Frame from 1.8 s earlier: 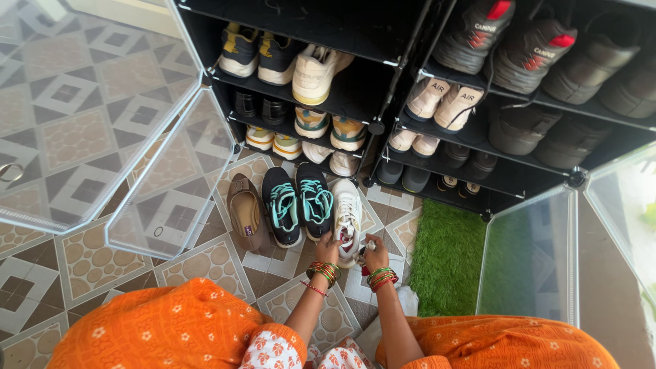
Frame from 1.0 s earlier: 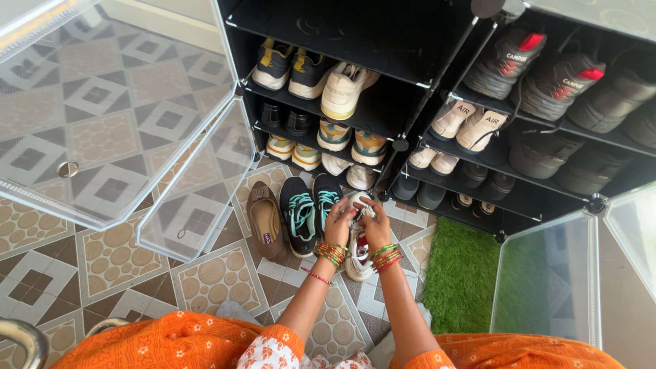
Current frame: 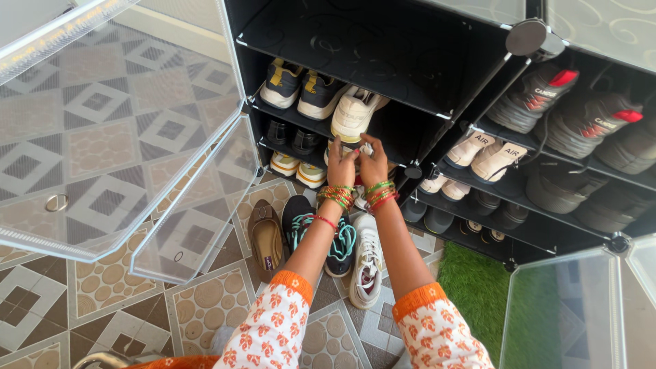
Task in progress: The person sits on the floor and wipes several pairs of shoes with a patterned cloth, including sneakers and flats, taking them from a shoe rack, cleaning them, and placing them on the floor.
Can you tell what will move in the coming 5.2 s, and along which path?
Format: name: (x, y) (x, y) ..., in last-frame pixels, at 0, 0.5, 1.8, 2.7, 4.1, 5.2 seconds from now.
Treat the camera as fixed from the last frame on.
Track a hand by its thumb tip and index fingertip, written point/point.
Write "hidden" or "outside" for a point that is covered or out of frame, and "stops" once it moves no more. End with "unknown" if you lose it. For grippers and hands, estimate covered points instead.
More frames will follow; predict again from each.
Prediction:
patterned cloth: (364, 151) (363, 138) (378, 197) (377, 241) (361, 297) (365, 297)
white lace-up sneaker: (355, 114) (353, 116) (367, 144) (359, 183) (346, 236) (359, 240)
left hand: (355, 151)/(340, 136) (353, 139)/(324, 119) (353, 189)/(346, 164) (337, 239)/(337, 214) (324, 288)/(326, 266) (346, 294)/(340, 261)
right hand: (360, 154)/(361, 136) (357, 142)/(368, 120) (379, 196)/(383, 165) (373, 249)/(377, 217) (361, 297)/(366, 267) (367, 292)/(372, 268)

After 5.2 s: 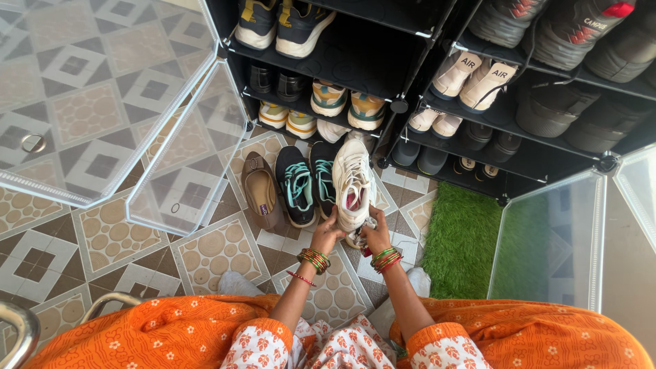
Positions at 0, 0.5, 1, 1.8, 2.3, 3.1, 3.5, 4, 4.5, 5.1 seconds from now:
patterned cloth: (362, 234) (361, 233) (354, 234) (368, 206) (366, 198) (344, 161) (337, 128) (326, 89) (323, 60) (321, 52)
white lace-up sneaker: (353, 182) (349, 184) (340, 183) (338, 186) (339, 181) (340, 189) stops
left hand: (343, 232)/(336, 204) (342, 238)/(334, 204) (337, 234)/(327, 202) (335, 227)/(328, 192) (342, 214)/(336, 181) (328, 175)/(316, 148) (319, 143)/(306, 117) (312, 106)/(297, 75) (309, 77)/(289, 55) (314, 74)/(283, 44)
right hand: (363, 229)/(367, 207) (363, 232)/(365, 207) (354, 229)/(355, 204) (370, 214)/(371, 191) (362, 200)/(365, 188) (340, 169)/(343, 149) (331, 136)/(334, 117) (322, 99)/(324, 79) (316, 68)/(320, 54) (318, 62)/(315, 52)

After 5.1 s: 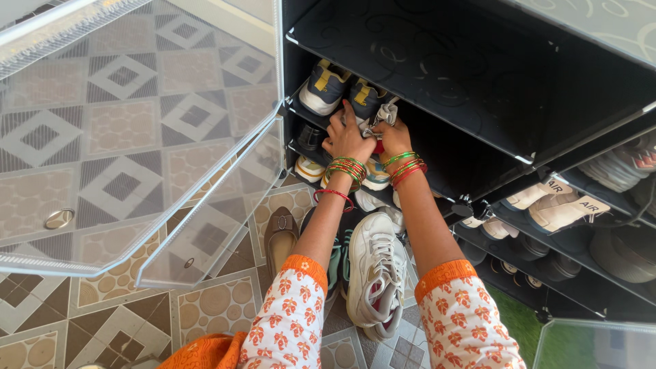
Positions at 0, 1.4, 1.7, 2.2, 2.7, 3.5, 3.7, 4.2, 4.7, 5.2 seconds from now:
patterned cloth: (382, 117) (392, 175) (394, 189) (405, 222) (402, 250) (367, 268) (361, 263) (347, 266) (338, 266) (341, 267)
navy and yellow sneaker: (365, 101) (380, 141) (382, 156) (401, 191) (407, 223) (368, 253) (357, 249) (334, 260) (327, 264) (325, 276)
left hand: (371, 140)/(344, 101) (380, 200)/(347, 148) (379, 219)/(341, 164) (387, 241)/(366, 194) (382, 266)/(363, 219) (344, 284)/(332, 243) (340, 284)/(327, 246) (326, 282)/(316, 254) (322, 282)/(307, 258) (328, 280)/(294, 261)
right hand: (377, 127)/(376, 115) (385, 187)/(390, 165) (385, 204)/(389, 176) (395, 238)/(398, 204) (394, 266)/(400, 226) (360, 281)/(368, 242) (356, 278)/(371, 249) (341, 282)/(349, 255) (336, 282)/(339, 258) (338, 281)/(335, 265)

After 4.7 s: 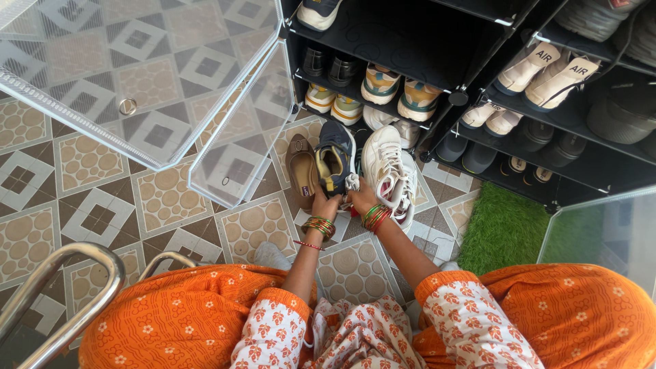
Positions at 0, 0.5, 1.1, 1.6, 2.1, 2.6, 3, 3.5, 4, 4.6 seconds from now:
patterned cloth: (352, 183) (354, 183) (356, 181) (347, 162) (342, 153) (352, 147) (371, 130) (391, 95) (376, 71) (353, 64)
left hand: (339, 196)/(324, 180) (343, 194)/(313, 184) (343, 193)/(308, 184) (338, 176)/(307, 167) (330, 166)/(321, 155) (342, 159)/(342, 144) (362, 142)/(362, 128) (383, 107)/(387, 92) (369, 84)/(369, 74) (344, 71)/(347, 64)
right hand: (351, 196)/(352, 178) (352, 194)/(349, 183) (351, 188)/(367, 169) (347, 173)/(348, 162) (340, 166)/(339, 163) (352, 159)/(358, 154) (374, 142)/(377, 129) (393, 103)/(401, 89) (378, 80)/(374, 73) (354, 70)/(351, 64)

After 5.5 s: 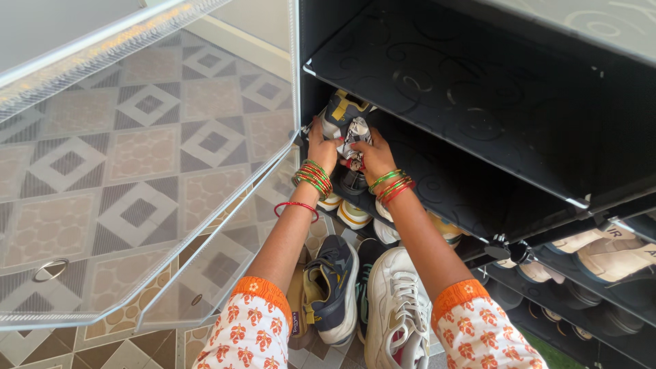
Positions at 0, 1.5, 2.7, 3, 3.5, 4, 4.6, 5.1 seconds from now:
patterned cloth: (356, 138) (364, 160) (366, 229) (360, 248) (363, 279) (369, 336) (374, 347) (380, 349)
navy and yellow sneaker: (342, 113) (341, 122) (340, 176) (337, 192) (330, 217) (331, 260) (342, 278) (352, 290)
left hand: (338, 140)/(315, 116) (345, 157)/(322, 122) (346, 229)/(316, 174) (335, 258)/(308, 198) (340, 284)/(307, 231) (344, 328)/(313, 276) (344, 346)/(318, 295) (352, 348)/(332, 301)
right hand: (354, 144)/(354, 128) (363, 166)/(369, 129) (368, 237)/(371, 185) (361, 263)/(365, 206) (366, 291)/(365, 230) (373, 339)/(375, 282) (372, 362)/(376, 306) (378, 362)/(381, 309)

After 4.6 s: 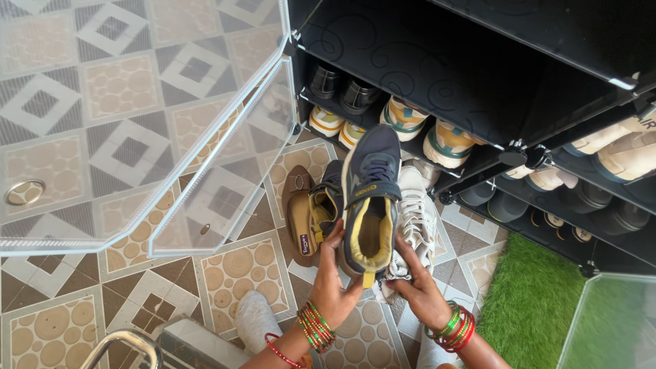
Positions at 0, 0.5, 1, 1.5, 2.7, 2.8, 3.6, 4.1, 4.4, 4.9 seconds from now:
patterned cloth: (395, 273) (399, 275) (406, 286) (427, 304) (464, 316) (463, 314) (463, 307) (470, 301) (469, 275) (446, 239)
navy and yellow sneaker: (371, 205) (382, 221) (415, 223) (498, 245) (503, 253) (495, 252) (468, 254) (468, 253) (484, 250) (484, 250)
left hand: (371, 272)/(342, 228) (374, 276)/(352, 235) (383, 282)/(361, 240) (409, 299)/(384, 253) (442, 316)/(429, 273) (444, 316)/(429, 274) (437, 312)/(426, 272) (443, 318)/(427, 274) (460, 302)/(446, 255) (440, 259)/(430, 215)
right hand: (394, 286)/(395, 236) (398, 286)/(398, 240) (403, 297)/(407, 248) (426, 313)/(428, 259) (464, 328)/(464, 284) (464, 325)/(463, 283) (459, 310)/(460, 273) (473, 304)/(468, 277) (474, 287)/(466, 256) (448, 248)/(442, 219)

